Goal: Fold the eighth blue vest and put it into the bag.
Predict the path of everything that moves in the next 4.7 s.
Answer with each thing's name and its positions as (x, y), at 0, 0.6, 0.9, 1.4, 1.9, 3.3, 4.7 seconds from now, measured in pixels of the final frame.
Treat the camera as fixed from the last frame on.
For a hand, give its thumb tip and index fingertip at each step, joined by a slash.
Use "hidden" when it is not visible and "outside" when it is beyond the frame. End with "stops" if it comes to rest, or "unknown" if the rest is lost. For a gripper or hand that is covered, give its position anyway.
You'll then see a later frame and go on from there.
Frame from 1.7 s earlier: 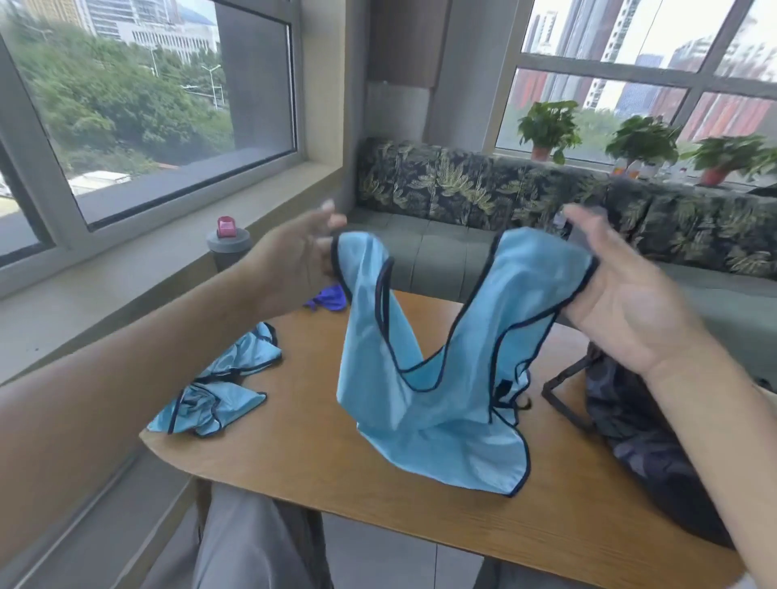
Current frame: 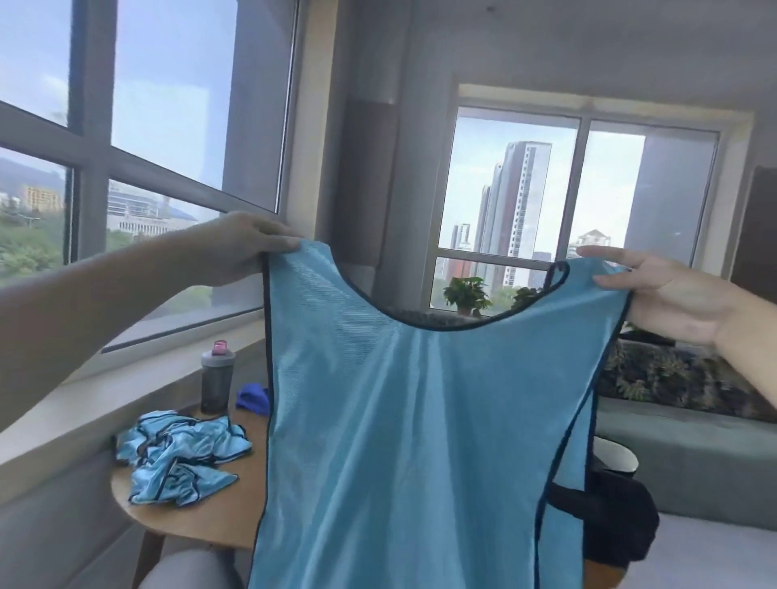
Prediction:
light blue vest with black trim: (419, 449) (402, 466) (403, 472) (407, 508) (402, 546) outside (374, 582)
left hand: (312, 249)/(319, 243) (313, 279)/(314, 263) (304, 278)/(294, 269) (305, 324)/(292, 316) (333, 337)/(320, 338) (314, 363)/(310, 367) (303, 473)/(314, 462)
right hand: (595, 280)/(572, 255) (565, 320)/(549, 301) (572, 319)/(552, 294) (581, 385)/(580, 374) (565, 419)/(565, 438) (542, 440)/(546, 430) (460, 485)/(447, 477)

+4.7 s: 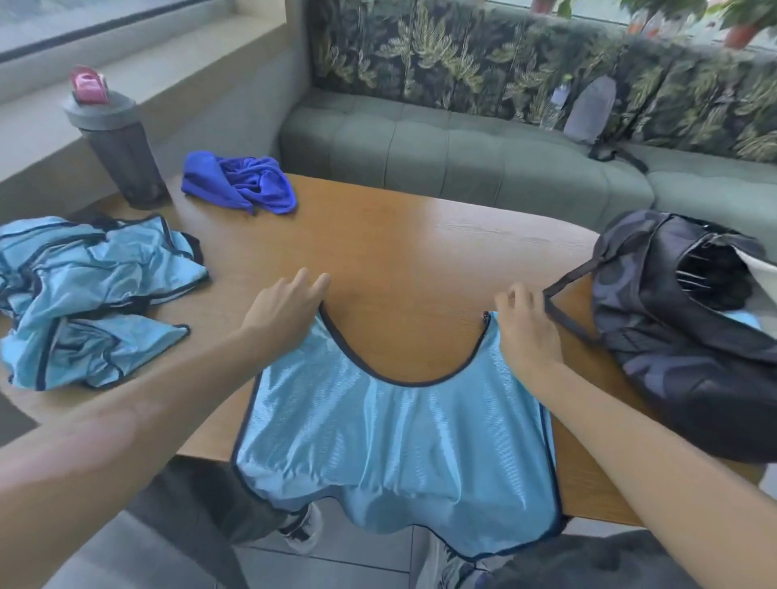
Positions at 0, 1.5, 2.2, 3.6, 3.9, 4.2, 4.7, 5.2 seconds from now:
light blue vest with black trim: (401, 455) (413, 351) (408, 321) (402, 340) (404, 337) (402, 342) (399, 354) (398, 355)
left hand: (293, 310)/(307, 297) (369, 223)/(365, 201) (360, 209)/(355, 192) (277, 387)/(256, 405) (306, 393)/(306, 379) (281, 437)/(273, 395) (248, 417)/(248, 430) (244, 420)/(272, 418)
right hand: (532, 332)/(513, 319) (469, 233)/(472, 218) (489, 201)/(490, 194) (502, 404)/(522, 418) (510, 382)/(503, 376) (521, 407)/(530, 389) (512, 424)/(534, 425) (527, 431)/(543, 394)

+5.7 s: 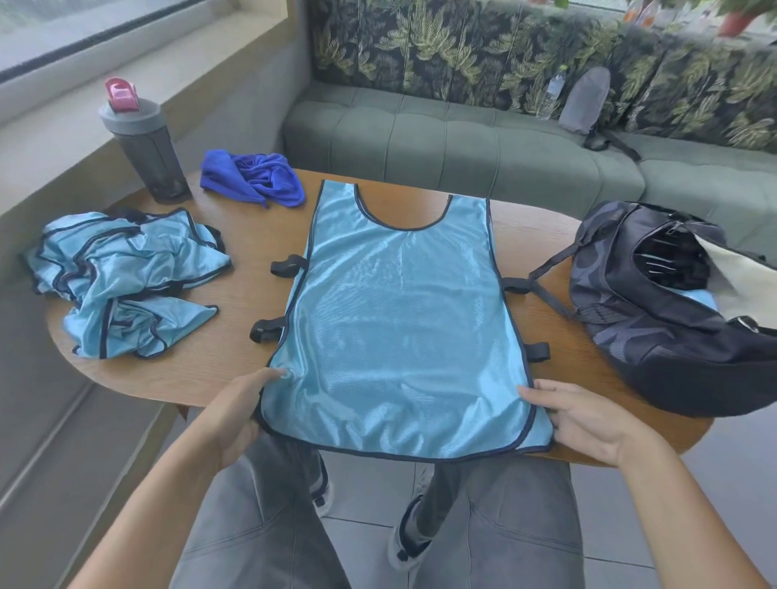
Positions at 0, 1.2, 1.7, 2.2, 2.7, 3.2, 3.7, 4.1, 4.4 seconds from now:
light blue vest with black trim: (403, 328) (406, 345) (403, 347) (403, 356) (404, 357) (405, 366) (404, 419) (418, 399) (419, 345)
left hand: (287, 372)/(303, 377) (272, 394)/(255, 400) (277, 425)/(238, 424) (236, 462)/(250, 440) (264, 460)/(275, 450) (249, 440)/(261, 436) (230, 417)/(239, 421) (255, 342)/(256, 347) (285, 259)/(277, 261)
right hand: (518, 395)/(503, 392) (534, 445)/(559, 442) (493, 331)/(500, 307) (555, 445)/(520, 417) (540, 492)/(525, 478) (558, 497)/(555, 493) (612, 477)/(602, 448) (603, 413)/(604, 404) (574, 287)/(577, 301)

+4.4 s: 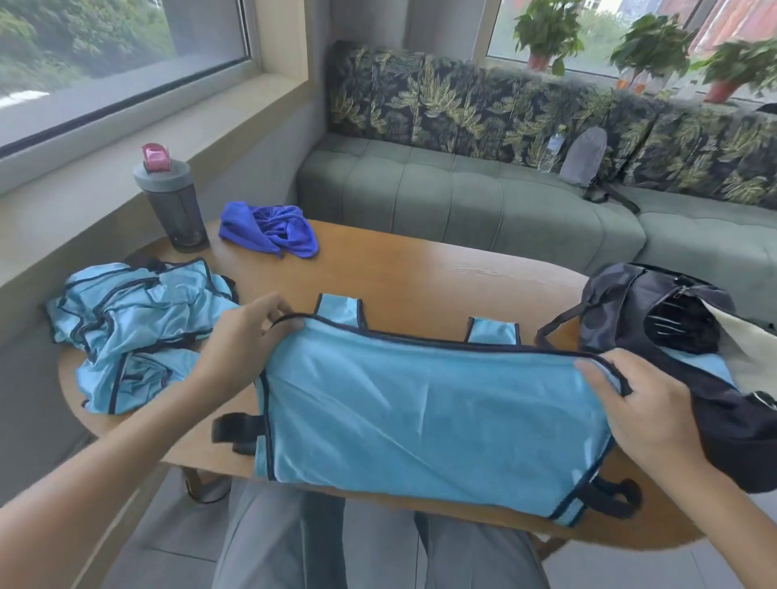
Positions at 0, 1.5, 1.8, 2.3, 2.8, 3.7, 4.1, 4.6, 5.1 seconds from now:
light blue vest with black trim: (431, 413) (407, 378) (409, 379) (403, 379) (405, 388) (435, 196) (407, 347) (402, 347) (402, 370)
left hand: (300, 321)/(292, 324) (266, 418)/(278, 401) (264, 422)/(276, 400) (247, 409)/(261, 375) (327, 303)/(304, 286) (304, 178)/(309, 159) (255, 399)/(275, 399) (301, 319)/(324, 311) (300, 405)/(326, 399)
right hand: (588, 364)/(592, 376) (551, 465)/(532, 437) (564, 473)/(550, 441) (583, 468)/(553, 413) (497, 333)/(505, 315) (580, 191)/(574, 183) (546, 449)/(515, 441) (477, 459)/(468, 425) (521, 351)/(515, 332)

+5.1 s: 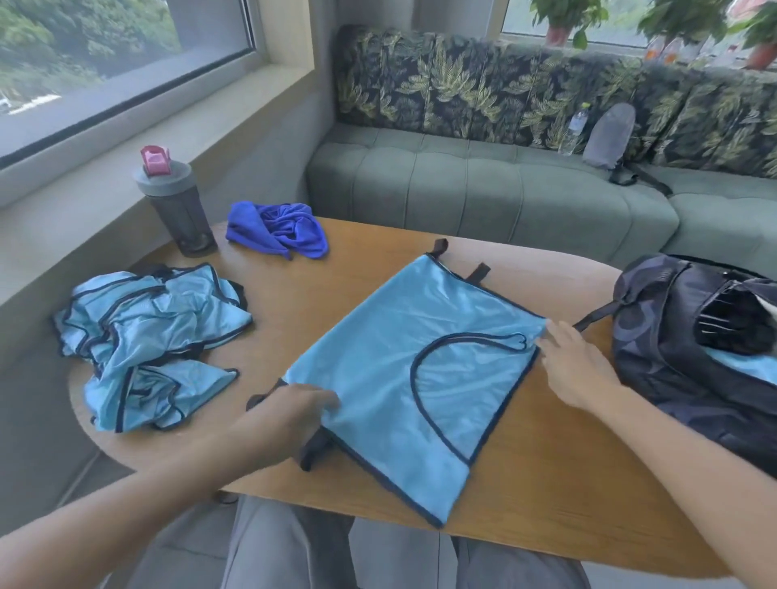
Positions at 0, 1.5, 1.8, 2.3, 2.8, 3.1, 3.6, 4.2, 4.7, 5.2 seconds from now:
light blue vest with black trim: (419, 376) (454, 432) (461, 452) (461, 394) (443, 391) (442, 394) (449, 396) (452, 391) (442, 413) (449, 420)
left hand: (312, 417)/(339, 410) (321, 538)/(361, 538) (369, 475)/(383, 459) (371, 330)/(371, 349) (367, 353)/(356, 344) (368, 349)/(360, 334) (376, 326)/(374, 332) (421, 402)/(400, 375) (390, 391)/(392, 350) (382, 481)/(401, 425)
right hand: (548, 354)/(540, 332) (591, 560)/(554, 536) (601, 526)/(604, 514) (551, 341)/(557, 323) (501, 390)/(491, 382) (441, 365)/(433, 354) (471, 349)/(469, 339) (469, 381)/(459, 388) (461, 367)/(446, 339) (497, 447)/(498, 391)

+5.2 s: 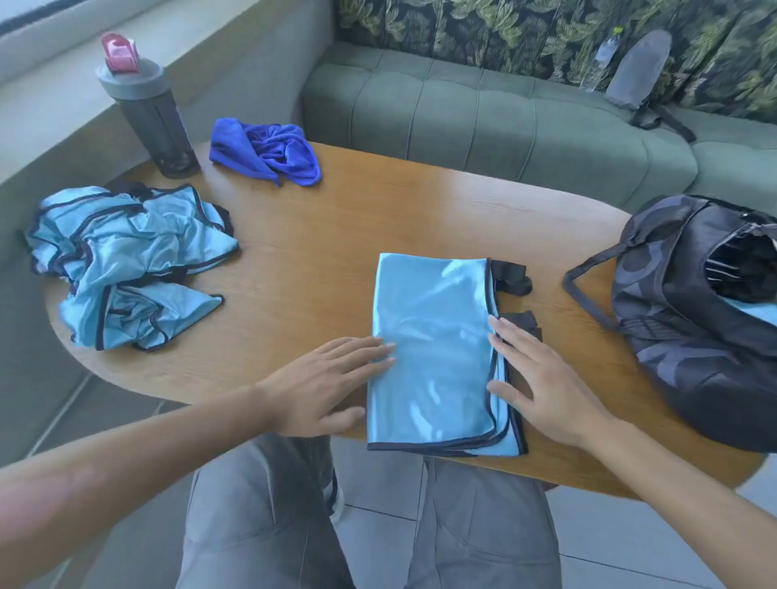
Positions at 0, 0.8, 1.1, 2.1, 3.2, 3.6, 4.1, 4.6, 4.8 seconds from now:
light blue vest with black trim: (439, 352) (442, 400) (441, 392) (453, 338) (454, 361) (451, 362) (447, 360) (433, 405) (438, 395)
left hand: (368, 406)/(390, 355) (352, 441)/(397, 410) (377, 412)/(390, 410) (387, 295)/(379, 300) (420, 382)/(411, 358) (406, 370)/(410, 350) (373, 388)/(416, 362) (341, 440)/(406, 417) (363, 436)/(409, 414)
right hand: (486, 378)/(491, 326) (533, 464)/(489, 413) (516, 456)/(486, 427) (521, 344)/(534, 326) (478, 353)/(477, 313) (471, 405)/(476, 373) (452, 438)/(452, 390) (498, 483)/(455, 443) (489, 465)/(472, 435)

